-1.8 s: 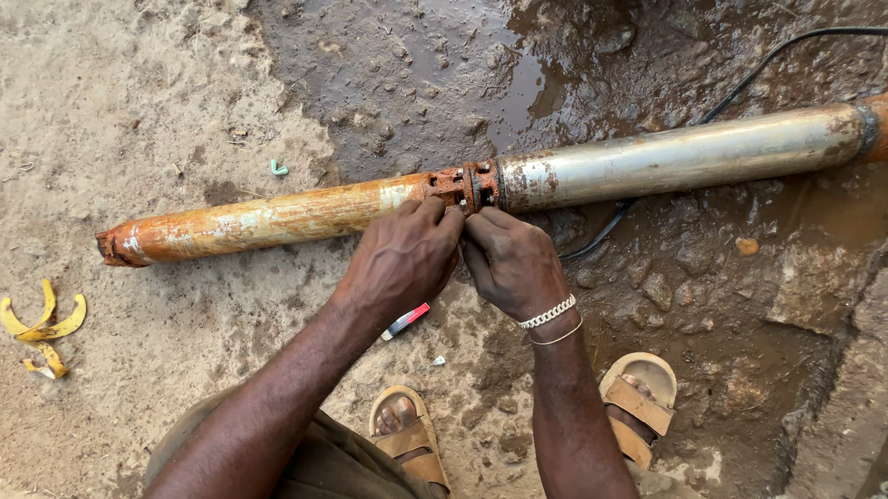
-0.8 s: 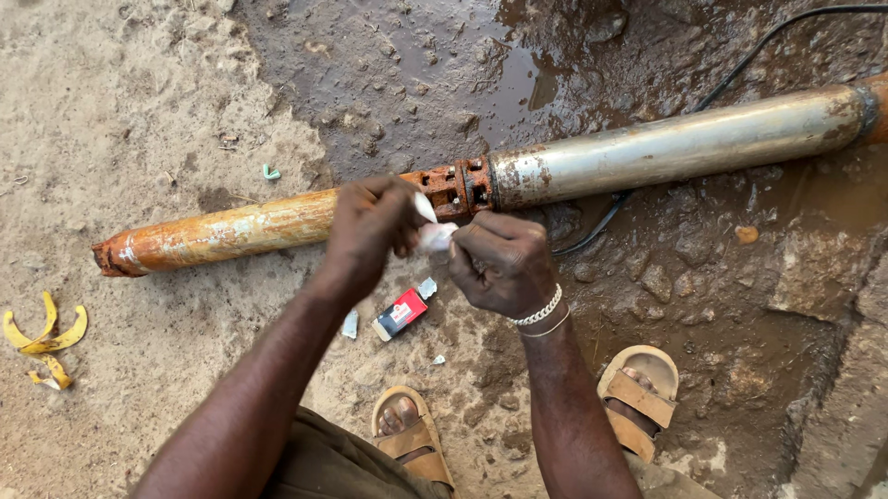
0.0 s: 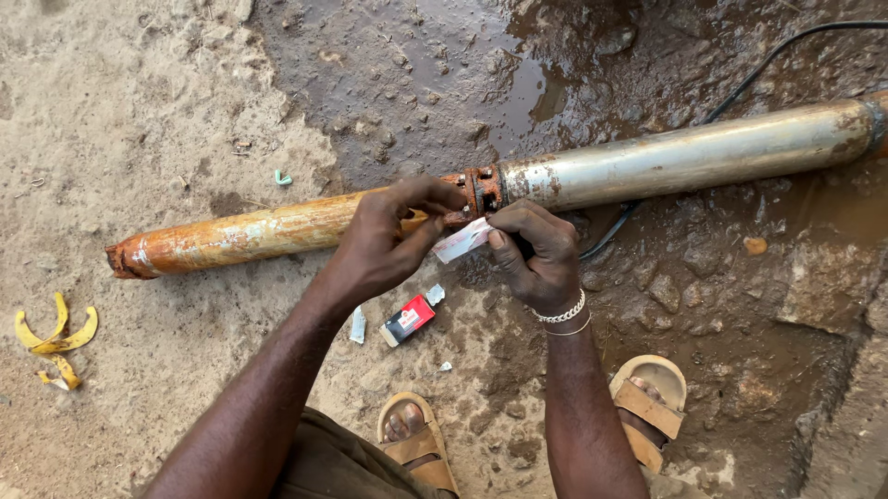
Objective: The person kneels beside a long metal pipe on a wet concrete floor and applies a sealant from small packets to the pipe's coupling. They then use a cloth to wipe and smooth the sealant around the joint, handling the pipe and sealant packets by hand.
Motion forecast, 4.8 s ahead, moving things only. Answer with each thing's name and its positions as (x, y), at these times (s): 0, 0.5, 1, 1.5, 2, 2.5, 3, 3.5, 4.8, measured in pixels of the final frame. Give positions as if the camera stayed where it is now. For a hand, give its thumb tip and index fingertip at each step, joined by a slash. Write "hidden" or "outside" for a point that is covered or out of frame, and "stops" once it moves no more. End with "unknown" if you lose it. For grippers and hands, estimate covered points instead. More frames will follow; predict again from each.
white plastic putty wrapper: (462, 241) (480, 241) (483, 232) (475, 239) (476, 204) (459, 203) (449, 210) (459, 218) (445, 207)
left hand: (443, 222)/(454, 213) (465, 228)/(466, 216) (452, 212)/(455, 204) (443, 220)/(447, 207) (453, 218)/(454, 193) (444, 203)/(439, 194) (433, 203)/(432, 194) (436, 205)/(439, 209) (434, 220)/(428, 218)
right hand: (490, 226)/(486, 225) (486, 208)/(492, 209) (493, 229)/(511, 222) (473, 244)/(483, 238) (492, 210)/(484, 204) (458, 221)/(466, 212) (450, 223)/(458, 212) (468, 217)/(470, 210) (451, 216)/(457, 207)

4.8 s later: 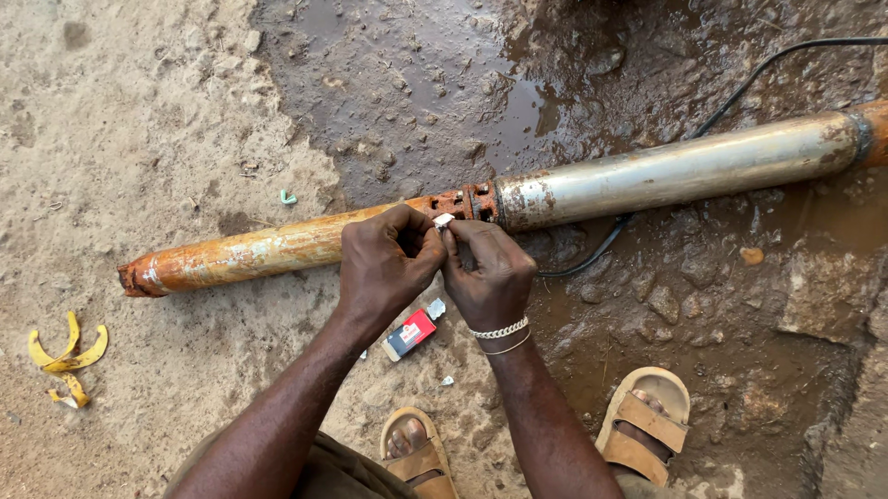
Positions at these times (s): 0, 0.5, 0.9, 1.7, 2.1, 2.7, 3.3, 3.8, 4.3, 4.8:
white plastic putty wrapper: (443, 222) (444, 255) (448, 225) (442, 255) (444, 243) (440, 244) (438, 230) (437, 205) (447, 225) (446, 220)
left hand: (433, 234)/(427, 232) (428, 239)/(426, 240) (432, 230)/(430, 231) (430, 226)/(429, 231) (433, 224)/(429, 216) (431, 240)/(430, 224) (423, 220)/(427, 202) (434, 217)/(436, 190) (417, 204)/(436, 192) (418, 212)/(423, 200)
right hand: (449, 230)/(454, 222) (459, 245)/(463, 249) (456, 238)/(463, 231) (465, 239)/(457, 242) (461, 235)/(458, 236) (443, 246)/(448, 246) (451, 232)/(460, 220) (452, 209)/(459, 199) (473, 202)/(473, 197) (467, 211)/(474, 210)

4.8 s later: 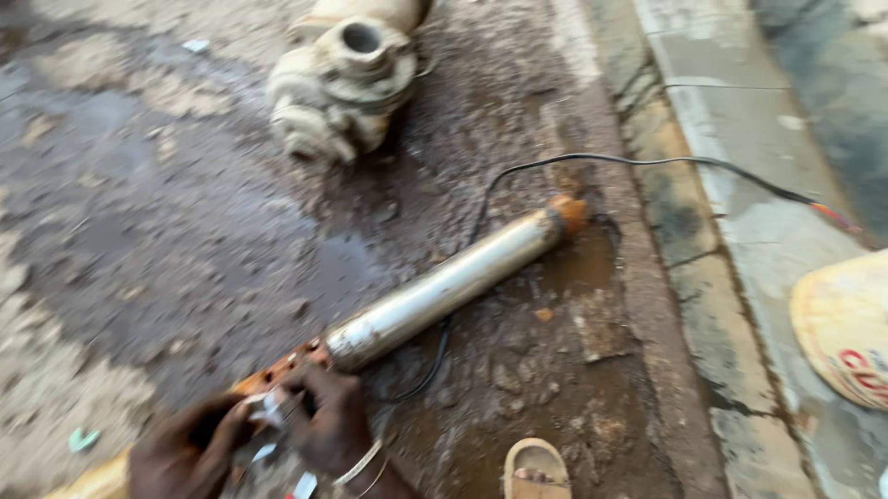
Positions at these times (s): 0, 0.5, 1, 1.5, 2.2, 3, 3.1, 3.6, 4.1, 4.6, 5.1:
white plastic putty wrapper: (265, 408) (269, 399) (282, 388) (279, 388) (273, 394) (263, 422) (265, 417) (262, 425) (259, 439) (263, 430) (276, 451)
left hand: (237, 414)/(240, 402) (227, 415)/(231, 400) (244, 389)/(273, 385) (238, 384)/(261, 390) (245, 386)/(258, 389) (249, 408)/(243, 406) (251, 404)/(244, 404) (249, 410)/(242, 411) (251, 415)/(241, 416) (253, 429)/(258, 423) (258, 438)/(259, 433)
right hand: (277, 388)/(285, 386) (301, 381)/(300, 384) (309, 371)/(310, 368) (313, 368)/(306, 371) (301, 377)/(293, 381) (260, 410)/(265, 403) (265, 404)/(273, 403) (249, 406)/(260, 400) (260, 416)/(259, 404) (272, 425)/(271, 417) (281, 430)/(275, 423)

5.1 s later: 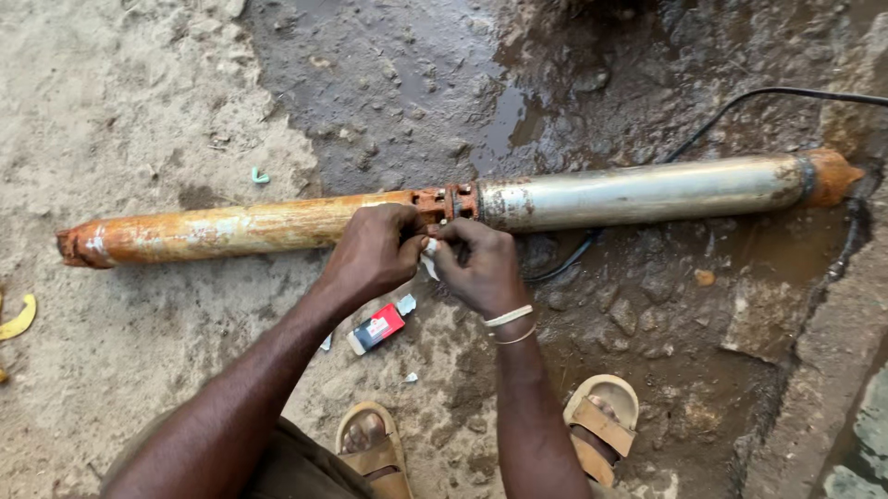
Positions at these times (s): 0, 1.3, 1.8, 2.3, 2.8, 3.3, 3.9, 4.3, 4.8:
white plastic putty wrapper: (430, 258) (438, 232) (436, 222) (433, 231) (429, 235) (414, 232) (432, 234) (426, 238) (422, 228)
pale beige putty stick: hidden (441, 229) (426, 211) (433, 228) (431, 231) (436, 225) (452, 232) (445, 237) (442, 235)
left hand: (418, 239)/(419, 234) (424, 216)/(422, 231) (412, 205)/(418, 225) (398, 208)/(392, 221) (412, 214)/(399, 223) (391, 205)/(387, 219) (421, 228)/(421, 215) (415, 230)/(415, 223) (414, 226)/(412, 215)
right hand: (441, 243)/(437, 233) (444, 237)/(440, 236) (459, 223)/(444, 214) (452, 220)/(478, 192) (442, 228)/(443, 217) (449, 226)/(447, 213) (443, 240)/(449, 220) (431, 243)/(439, 223) (430, 232)/(443, 219)

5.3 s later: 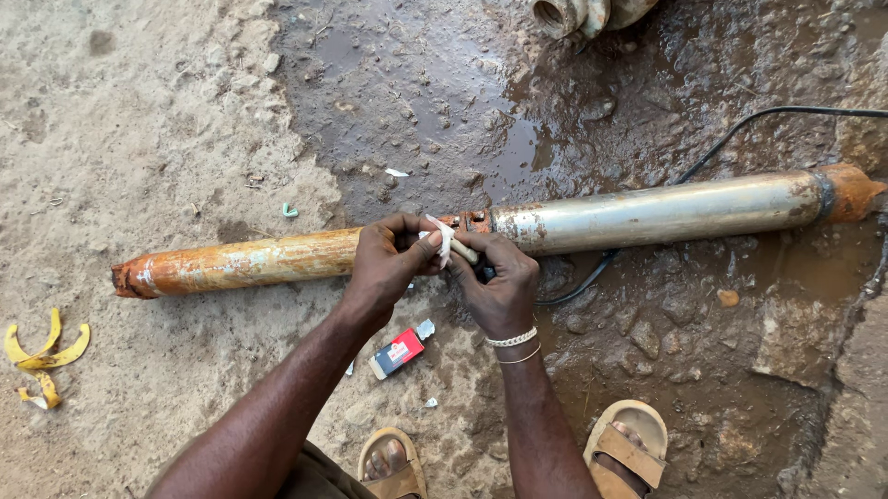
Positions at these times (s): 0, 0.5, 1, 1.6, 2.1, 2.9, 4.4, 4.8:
red and dark blue sealant box: (397, 352) (397, 352) (397, 352) (397, 352) (349, 355) (328, 351) (322, 382) (322, 382)
white plastic putty wrapper: (440, 240) (434, 231) (441, 243) (378, 251) (338, 256) (318, 335) hidden (295, 351)
pale beige putty stick: (462, 249) (505, 251) (474, 264) hidden hidden hidden (423, 227) (437, 212)
dark gray putty stick: (486, 273) (504, 273) (483, 279) hidden hidden hidden (437, 210) (445, 194)
left hand: (436, 236)/(435, 233) (432, 245)/(446, 219) (441, 260)/(454, 245) (391, 266)/(399, 239) (338, 268)/(349, 246) (302, 348)/(306, 339) (429, 243)/(429, 187) (443, 217)/(435, 161)
right hand: (451, 254)/(459, 239) (526, 237)/(507, 239) (480, 240)/(457, 227) (425, 308)/(420, 286) (378, 365)/(369, 329) (344, 331)/(340, 313) (448, 221)/(425, 209) (471, 197)/(448, 208)

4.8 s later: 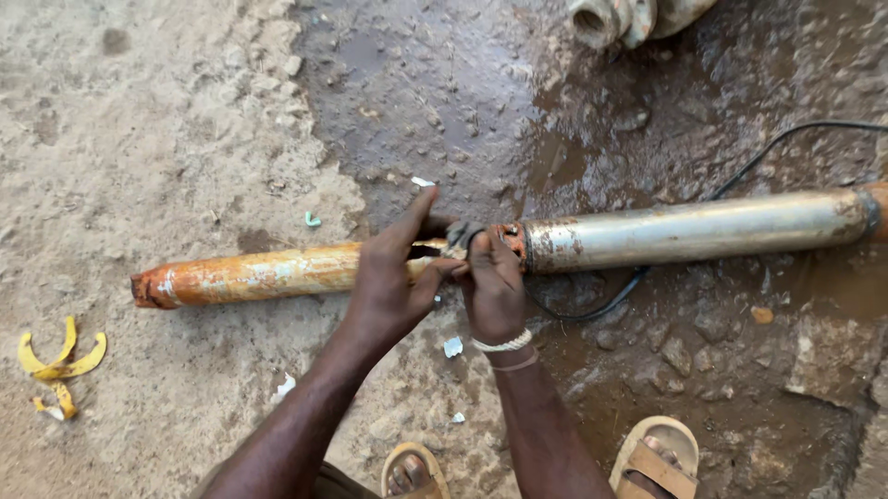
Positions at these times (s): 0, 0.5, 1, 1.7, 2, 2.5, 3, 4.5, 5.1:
pale beige putty stick: (454, 252) (631, 193) (726, 236) (674, 249) (677, 305) (753, 298) (707, 316) (759, 312) (753, 303)
dark gray putty stick: (462, 234) (638, 189) (731, 239) (676, 251) (687, 293) (757, 288) (738, 313) (756, 327) (746, 314)
left hand: (462, 259)/(454, 204) (639, 179)/(654, 172) (709, 211)/(718, 240) (674, 287)/(670, 249) (670, 335)/(648, 251) (765, 450)/(761, 293) (734, 341)/(703, 240) (720, 424)/(745, 284) (510, 228)/(668, 196)
right hand: (486, 235)/(463, 246) (626, 240)/(663, 219) (707, 243)/(744, 200) (679, 215)/(667, 221) (732, 317)/(698, 267) (770, 291)/(748, 273) (806, 276)/(711, 276) (808, 265)/(752, 294) (755, 319)/(722, 301)

